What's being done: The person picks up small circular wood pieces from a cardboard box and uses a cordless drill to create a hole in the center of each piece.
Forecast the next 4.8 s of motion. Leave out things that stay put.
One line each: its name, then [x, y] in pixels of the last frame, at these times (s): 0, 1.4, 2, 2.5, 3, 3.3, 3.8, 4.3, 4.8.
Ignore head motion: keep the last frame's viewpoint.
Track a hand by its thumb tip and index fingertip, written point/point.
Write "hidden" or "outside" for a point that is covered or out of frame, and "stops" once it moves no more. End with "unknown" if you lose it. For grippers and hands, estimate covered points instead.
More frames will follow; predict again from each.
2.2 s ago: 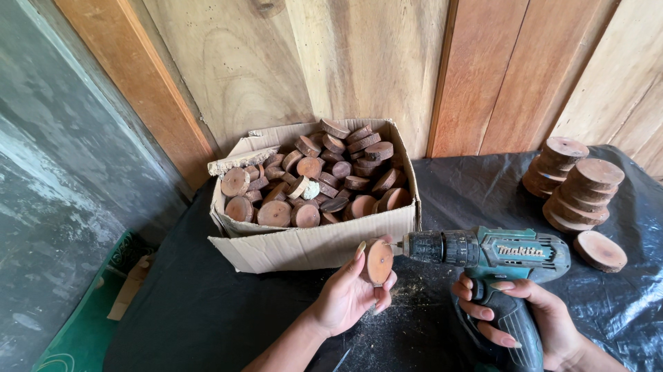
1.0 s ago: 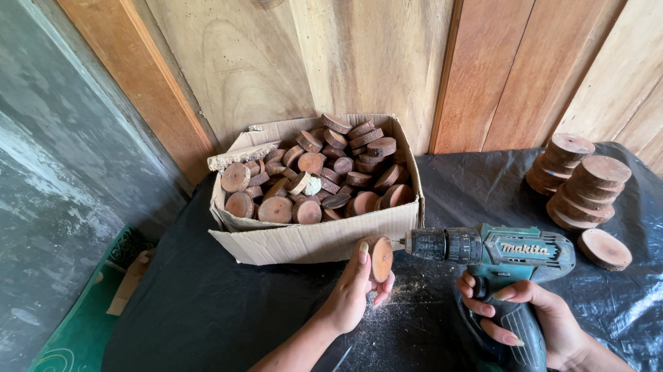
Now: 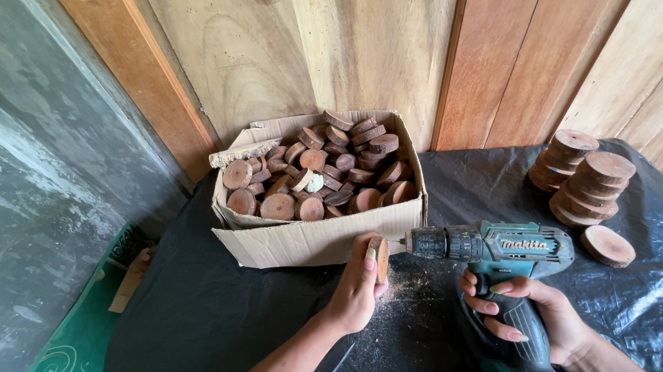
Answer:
left hand: [370, 257]/[387, 246] [369, 262]/[385, 251] [378, 264]/[388, 261] [385, 271]/[389, 260] [388, 272]/[390, 261] [389, 272]/[391, 260] [391, 274]/[392, 262] stops

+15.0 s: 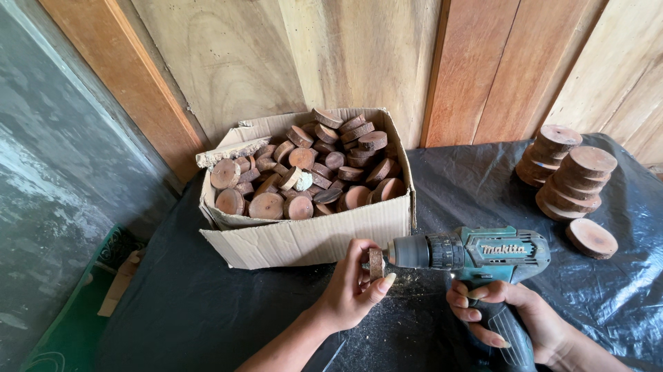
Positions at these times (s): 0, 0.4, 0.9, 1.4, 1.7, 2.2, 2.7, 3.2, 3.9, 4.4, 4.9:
teal Makita cordless drill: [487, 270] [488, 270] [490, 269] [488, 269] [485, 268] [489, 269] [487, 269] [488, 270] [491, 269] [501, 266] [490, 265]
round wood slice with bark edge: [376, 265] [372, 261] [370, 260] [373, 263] [374, 264] [372, 260] [373, 263] [372, 261] [369, 261] [361, 261] [338, 255]
left hand: [391, 280]/[383, 262] [385, 275]/[378, 260] [382, 274]/[376, 259] [388, 277]/[378, 263] [390, 279]/[382, 261] [386, 276]/[376, 261] [388, 278]/[379, 262] [385, 276]/[378, 261] [381, 275]/[375, 260] [359, 260]/[366, 251] [323, 247]/[349, 242]
right hand: [478, 298]/[459, 296] [481, 298]/[462, 297] [485, 297]/[465, 294] [480, 297]/[459, 293] [479, 297]/[459, 295] [483, 297]/[462, 293] [481, 297]/[463, 295] [483, 297]/[463, 296] [485, 296]/[468, 296] [494, 290]/[476, 289] [484, 289]/[462, 287]

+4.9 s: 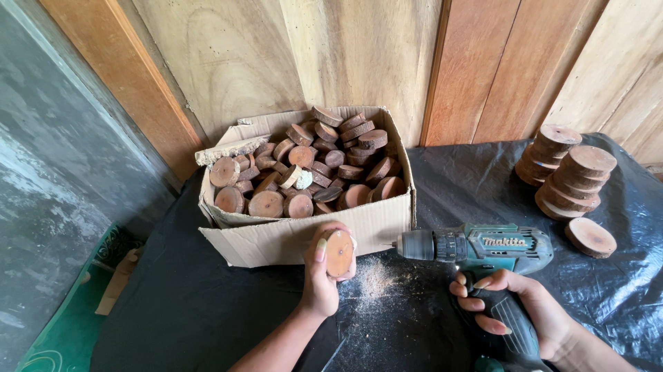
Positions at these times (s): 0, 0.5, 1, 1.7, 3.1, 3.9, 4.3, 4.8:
teal Makita cordless drill: [490, 263] [478, 266] [474, 265] [472, 271] [481, 269] stops
round wood slice with bark edge: [338, 253] [351, 261] [350, 253] [365, 258] [383, 274] [390, 268] [513, 213] [604, 226]
left hand: [323, 245]/[349, 240] [339, 244]/[372, 255] [333, 229]/[380, 243] [350, 241]/[386, 248] [408, 304]/[386, 245] [391, 302]/[380, 234] [372, 284]/[365, 226] [359, 267]/[352, 227]
right hand: [484, 287]/[462, 286] [470, 284]/[453, 290] [469, 269]/[455, 291] [472, 286]/[520, 303] [386, 275]/[383, 258] [393, 292]/[375, 249] [496, 237]/[508, 193] [575, 237]/[603, 223]

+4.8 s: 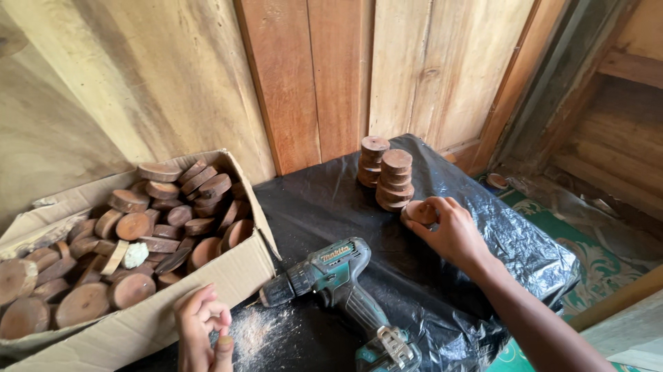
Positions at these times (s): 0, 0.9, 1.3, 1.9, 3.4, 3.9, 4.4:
round wood slice with orange face: hidden hidden hidden hidden [187, 210] [206, 261] [217, 291]
left hand: [223, 333]/[212, 289] [226, 320]/[206, 286] [244, 332]/[219, 295] [180, 301]/[176, 292] [198, 228]/[188, 195] [236, 271]/[200, 234] [253, 300]/[210, 251]
right hand: [408, 226]/[423, 209] [396, 236]/[403, 234] [339, 298]/[388, 291] [348, 303]/[384, 296] unknown

